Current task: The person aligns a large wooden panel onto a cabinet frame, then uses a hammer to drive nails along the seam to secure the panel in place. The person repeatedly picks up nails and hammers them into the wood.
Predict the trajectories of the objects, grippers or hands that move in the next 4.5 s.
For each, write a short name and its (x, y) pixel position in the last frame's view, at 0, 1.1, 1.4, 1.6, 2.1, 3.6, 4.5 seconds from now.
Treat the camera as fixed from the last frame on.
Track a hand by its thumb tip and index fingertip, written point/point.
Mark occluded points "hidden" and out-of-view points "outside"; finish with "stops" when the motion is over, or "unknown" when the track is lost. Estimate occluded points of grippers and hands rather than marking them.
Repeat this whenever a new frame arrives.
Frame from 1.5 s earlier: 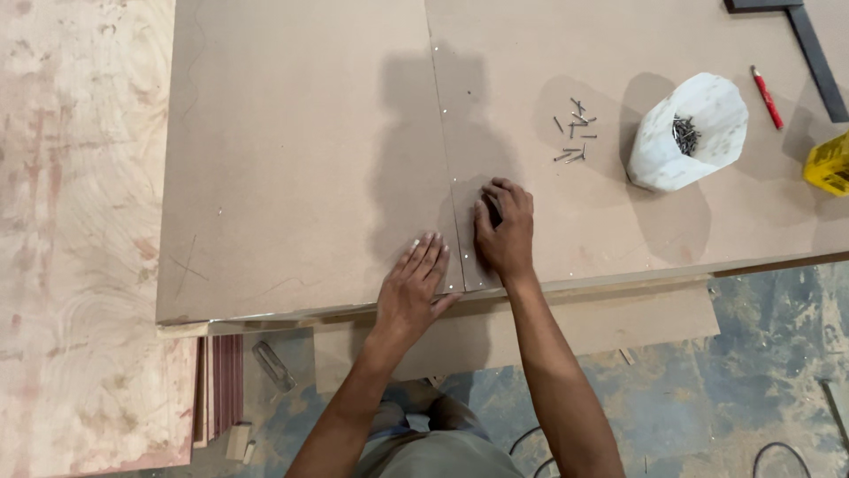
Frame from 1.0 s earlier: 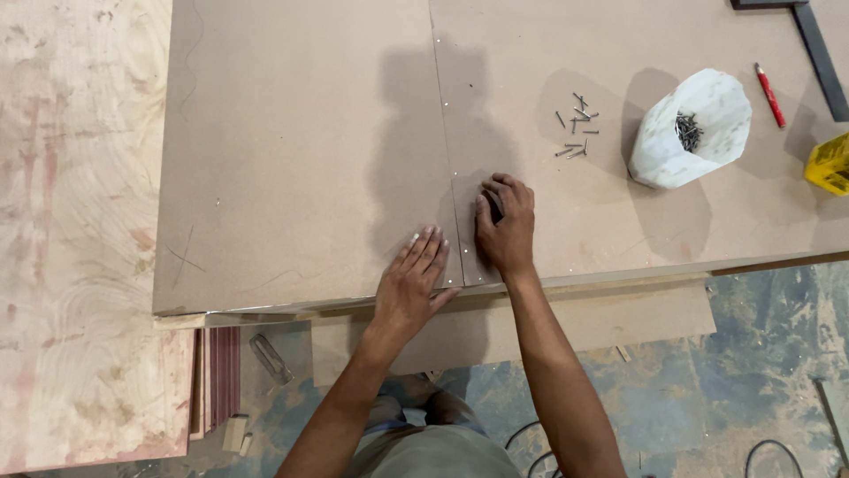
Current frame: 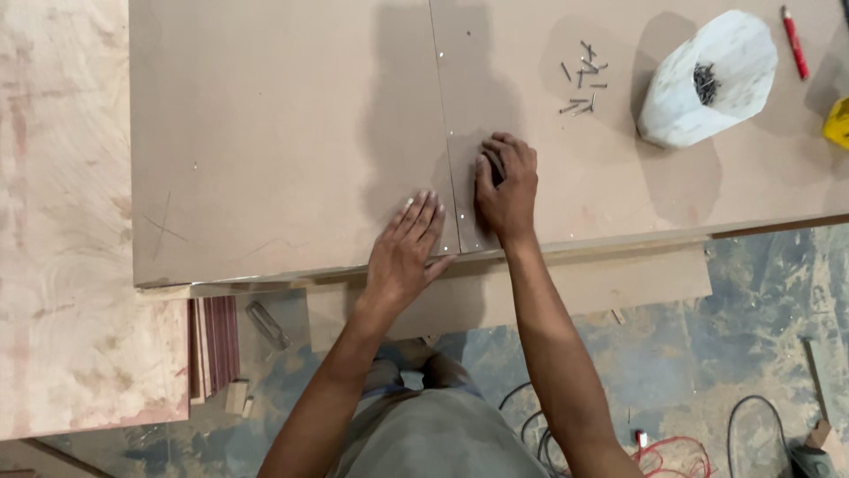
left hand: (454, 257)/(440, 205) (454, 256)/(441, 207) (451, 257)/(437, 206) (453, 260)/(439, 207) (451, 253)/(440, 203) (469, 104)/(474, 79) (354, 170)/(354, 153)
right hand: (482, 160)/(487, 146) (478, 203)/(484, 165) (477, 200)/(482, 165) (477, 200)/(483, 165) (478, 202)/(485, 166) (476, 162)/(500, 127) (483, 151)/(504, 118)

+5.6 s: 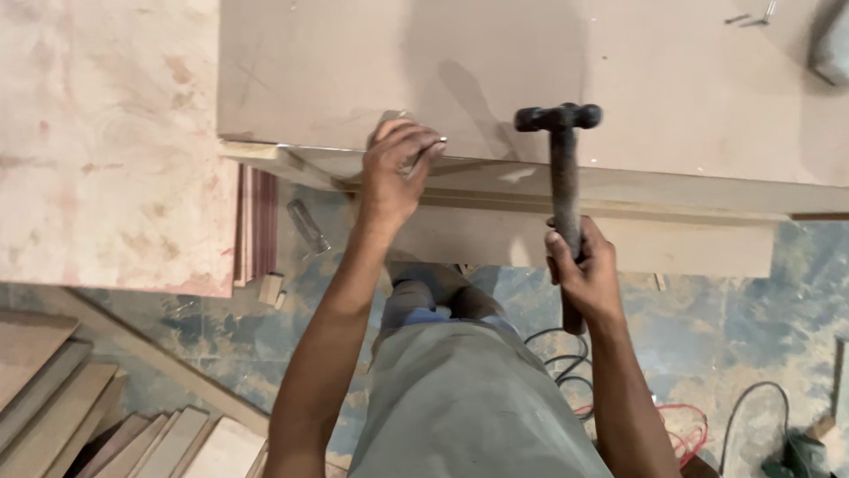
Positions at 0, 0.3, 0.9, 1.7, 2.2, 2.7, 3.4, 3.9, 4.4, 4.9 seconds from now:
ball-peen hammer: (564, 193) (584, 192) (588, 202) (555, 196) (515, 188) (527, 184) (626, 179) (652, 200) (603, 206) (574, 199)
left hand: (443, 146)/(442, 137) (451, 145)/(448, 137) (449, 147)/(446, 137) (449, 151)/(446, 140) (450, 154)/(446, 142) (450, 150)/(447, 140) (567, 188)/(551, 117) (515, 170)/(459, 92) (443, 163)/(378, 100) (422, 168)/(399, 97)
right hand: (553, 234)/(555, 228) (562, 236)/(562, 229) (571, 242)/(570, 237) (556, 243)/(560, 236) (544, 243)/(557, 221) (544, 240)/(557, 214) (597, 233)/(600, 230) (619, 251)/(617, 251) (580, 257)/(583, 253) (558, 247)/(559, 244)

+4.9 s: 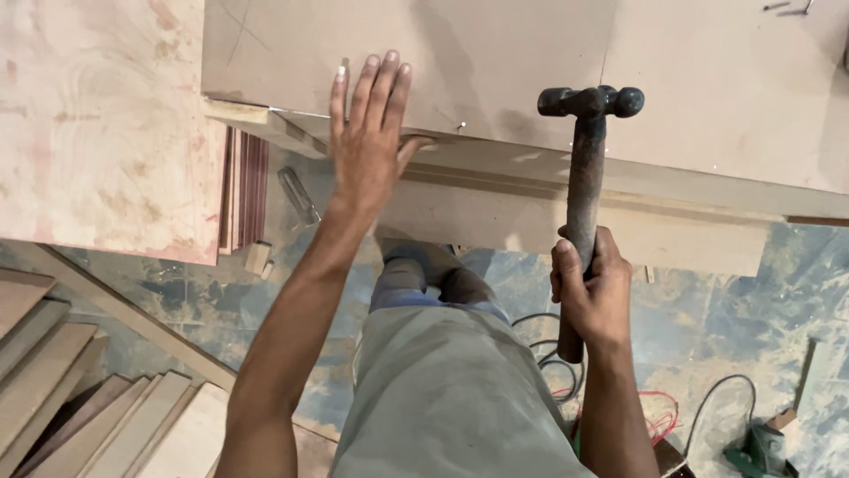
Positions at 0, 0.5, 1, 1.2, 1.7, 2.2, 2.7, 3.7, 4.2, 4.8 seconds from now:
ball-peen hammer: (584, 190) (580, 192) (571, 182) (572, 176) (564, 164) (495, 164) (551, 170) (539, 170) (577, 194) (640, 228)
left hand: (424, 144)/(405, 65) (447, 146)/(446, 86) (451, 135)/(452, 81) (448, 132)/(449, 84) (433, 125)/(445, 85) (438, 133)/(444, 85) (448, 134)/(449, 90) (439, 129)/(449, 86) (421, 115)/(445, 83) (443, 137)/(445, 90)
right hand: (563, 240)/(563, 236) (562, 240)/(562, 233) (560, 231)/(566, 219) (565, 225)/(571, 213) (566, 224)/(574, 212) (509, 218)/(502, 234) (544, 221)/(536, 221) (543, 224)/(559, 221) (556, 231)/(578, 217) (562, 242)/(565, 250)

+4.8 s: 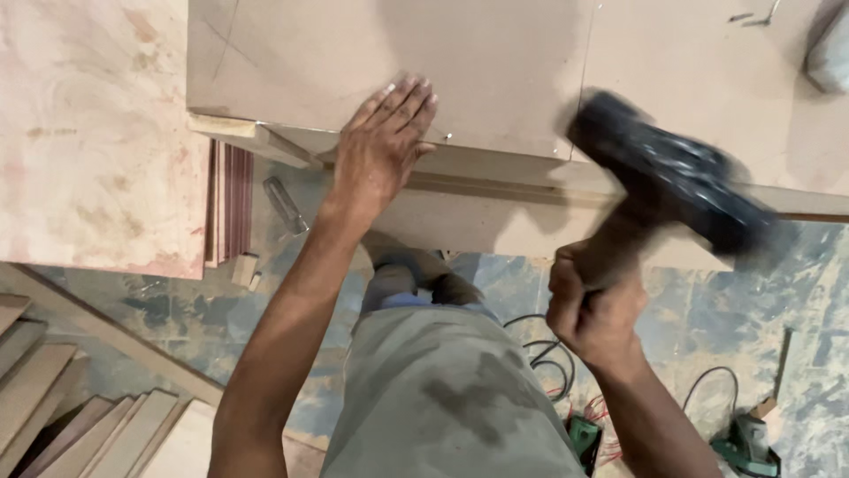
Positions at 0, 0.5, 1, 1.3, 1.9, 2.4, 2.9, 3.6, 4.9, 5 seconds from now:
ball-peen hammer: (626, 232) (500, 187) (542, 213) (542, 219) (515, 183) (805, 88) (781, 85) (612, 130) (460, 156) (461, 161)
left hand: (432, 147)/(433, 101) (382, 138)/(383, 93) (382, 136)/(382, 92) (381, 138)/(381, 93) (388, 140)/(387, 91) (693, 65)/(709, 44) (763, 15)/(763, 9) (333, 121)/(323, 115) stops
right hand: (552, 248)/(555, 255) (511, 252)/(527, 245) (510, 245)/(532, 228) (517, 244)/(539, 231) (513, 230)/(525, 220) (756, 101)/(743, 115) (738, 106)/(722, 119) (567, 178)/(569, 177) (447, 203)/(453, 207) (451, 206)/(454, 207)

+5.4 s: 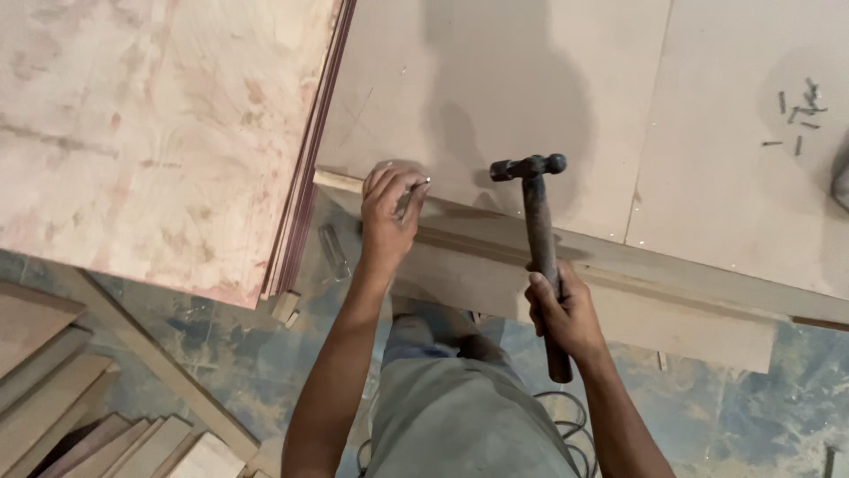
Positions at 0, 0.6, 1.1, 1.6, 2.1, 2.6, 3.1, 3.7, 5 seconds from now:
ball-peen hammer: (541, 243) (545, 255) (544, 254) (531, 261) (515, 263) (528, 223) (522, 233) (510, 229) (549, 255)
small steel nail: (423, 182) (426, 185) (432, 188) (433, 186) (434, 187) (435, 189) (436, 189) (431, 189) (438, 191)
left hand: (425, 188)/(421, 180) (425, 190)/(420, 182) (436, 193)/(431, 185) (437, 192)/(432, 185) (437, 192)/(431, 185) (437, 195)/(432, 185) (439, 197)/(433, 186) (435, 197)/(431, 186) (422, 216)/(404, 154)
right hand: (536, 276)/(531, 273) (538, 285)/(529, 280) (536, 282)/(528, 278) (526, 293)/(520, 289) (514, 298)/(513, 291) (542, 277)/(550, 251) (535, 281)/(550, 265) (521, 280)/(533, 272) (535, 297)/(535, 302)

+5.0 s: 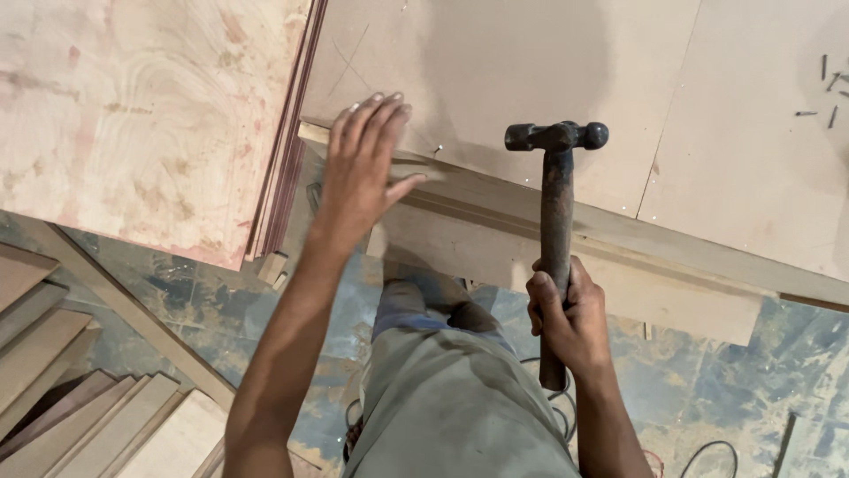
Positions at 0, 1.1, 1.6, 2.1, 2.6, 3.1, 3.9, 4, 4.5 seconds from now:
ball-peen hammer: (556, 226) (538, 242) (413, 245) (528, 198) (535, 199) (533, 204) (574, 198) (504, 198) (561, 184)
left hand: (418, 176)/(401, 104) (410, 154)/(415, 119) (416, 157)/(409, 113) (412, 155)/(415, 122) (413, 153)/(416, 124) (411, 151)/(417, 127) (426, 159)/(412, 118) (423, 161)/(410, 118) (421, 153)/(414, 114)
right hand: (538, 270)/(537, 275) (536, 275)/(550, 273) (448, 297)/(445, 299) (520, 242)/(513, 254) (528, 240)/(519, 250) (528, 245)/(520, 254) (551, 253)/(566, 241) (527, 255)/(544, 249) (550, 250)/(549, 249)

